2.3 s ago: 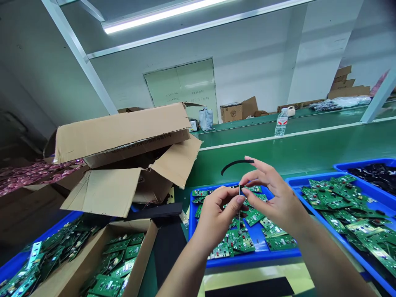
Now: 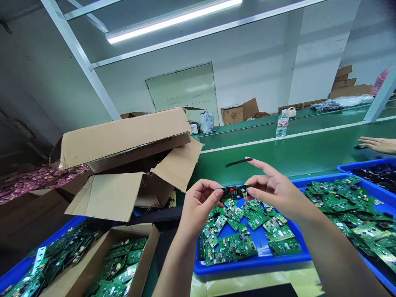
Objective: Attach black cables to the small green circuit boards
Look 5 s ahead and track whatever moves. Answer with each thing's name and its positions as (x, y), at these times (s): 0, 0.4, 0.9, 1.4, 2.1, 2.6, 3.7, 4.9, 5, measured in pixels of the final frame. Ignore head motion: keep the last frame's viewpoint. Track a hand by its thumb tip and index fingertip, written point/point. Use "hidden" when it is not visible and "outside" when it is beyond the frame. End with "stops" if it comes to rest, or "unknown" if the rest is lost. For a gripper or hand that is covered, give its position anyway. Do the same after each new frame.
small green circuit board: (235, 193) (234, 190) (226, 192) (217, 199) (212, 201) (209, 200) (205, 200) (217, 207) (221, 211)
thin black strip: (239, 162) (243, 157) (239, 168) (232, 175) (234, 190) (231, 187) (227, 186) (235, 194) (238, 191)
left hand: (223, 191)/(219, 192) (228, 201)/(228, 201) (225, 196)/(222, 180) (205, 177)/(219, 178) (232, 194)/(226, 206) (229, 191)/(223, 203) (224, 191)/(220, 202) (229, 196)/(237, 193) (229, 199)/(237, 189)
right hand: (246, 188)/(245, 161) (248, 183)/(249, 157) (241, 201)/(249, 169) (239, 201)/(238, 173) (244, 190)/(232, 191) (241, 190)/(229, 184) (242, 187)/(246, 198) (238, 189)/(237, 191) (241, 186)/(240, 186)

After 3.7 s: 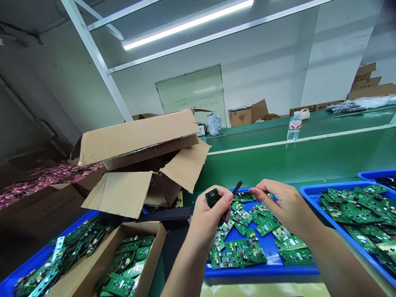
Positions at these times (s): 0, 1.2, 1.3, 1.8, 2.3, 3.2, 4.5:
small green circuit board: (215, 200) (227, 208) (230, 213) (230, 212) (236, 214) stops
thin black strip: (237, 188) (245, 196) (248, 193) (258, 220) (259, 228) (259, 227) (249, 200)
left hand: (235, 193)/(230, 204) (240, 198)/(247, 195) (239, 201)/(247, 191) (238, 202)/(245, 198) (241, 206)/(255, 194) (244, 203)/(256, 196) (244, 200)/(255, 198)
right hand: (252, 190)/(257, 201) (249, 191)/(247, 193) (251, 189)/(250, 189) (252, 205)/(253, 212) (250, 209)/(255, 219) (248, 208)/(255, 218) (254, 199)/(253, 206)

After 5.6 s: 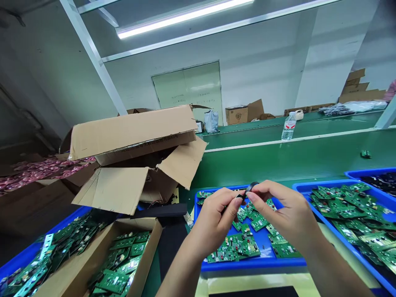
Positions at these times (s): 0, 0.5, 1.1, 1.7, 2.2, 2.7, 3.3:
small green circuit board: (240, 200) (244, 199) (242, 200) (234, 194) (236, 195) (244, 205) (227, 195)
thin black strip: (252, 186) (251, 183) (240, 183) (247, 210) (251, 217) (261, 220) (242, 205)
left hand: (241, 200)/(254, 197) (242, 201)/(255, 196) (246, 204)/(255, 216) (230, 197)/(237, 185) (235, 199)/(240, 186) (251, 219)/(252, 192) (239, 210)/(234, 182)
right hand: (250, 194)/(249, 200) (253, 193)/(251, 201) (250, 194)/(246, 199) (259, 201)/(250, 210) (247, 209)/(255, 226) (249, 211)/(261, 224) (257, 199)/(254, 198)

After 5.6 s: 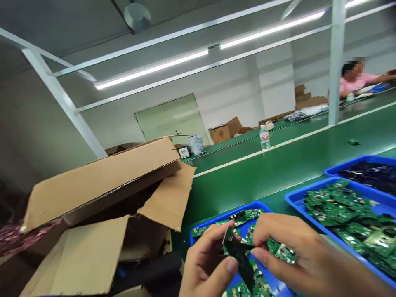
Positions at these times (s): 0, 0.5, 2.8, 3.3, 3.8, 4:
small green circuit board: (239, 257) (244, 274) hidden hidden (245, 248) (240, 249)
left hand: (232, 264)/(230, 230) (241, 277)/(240, 235) unknown

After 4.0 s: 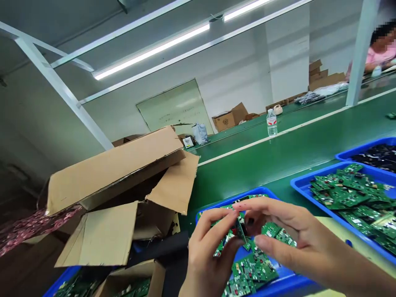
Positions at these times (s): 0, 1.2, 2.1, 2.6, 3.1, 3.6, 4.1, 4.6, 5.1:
small green circuit board: (241, 229) (229, 221) (238, 231) (241, 241) (244, 243) (243, 239) (237, 246) (238, 259) (242, 273)
thin black strip: (247, 222) (234, 222) (245, 235) (245, 231) (237, 223) (233, 222) hidden hidden hidden
left hand: (240, 239)/(240, 214) (224, 225)/(225, 206) (245, 247)/(238, 213) (242, 243)/(239, 215) (242, 239)/(236, 207) (235, 231)/(239, 213) (224, 233)/(223, 215) (223, 239)/(220, 228) (236, 251)/(217, 217)
right hand: (253, 241)/(234, 216) (261, 237)/(247, 234) (241, 234)/(250, 247) (245, 221)/(247, 226) (243, 227)/(241, 232) (244, 223)/(241, 235) (262, 177)/(263, 180) (250, 237)/(238, 197) (241, 250)/(232, 197)

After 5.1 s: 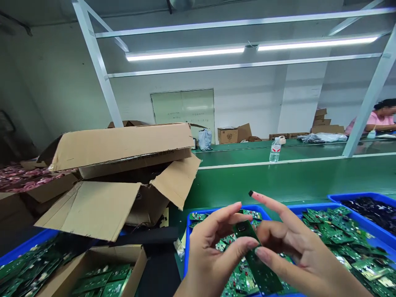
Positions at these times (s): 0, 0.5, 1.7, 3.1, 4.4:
small green circuit board: (257, 257) (276, 273) hidden hidden hidden
left hand: (254, 238)/(242, 206) (254, 245)/(269, 220) unknown
right hand: (257, 240)/(249, 197) (275, 255)/(267, 208) (351, 260)/(339, 253) (317, 260)/(316, 263) outside

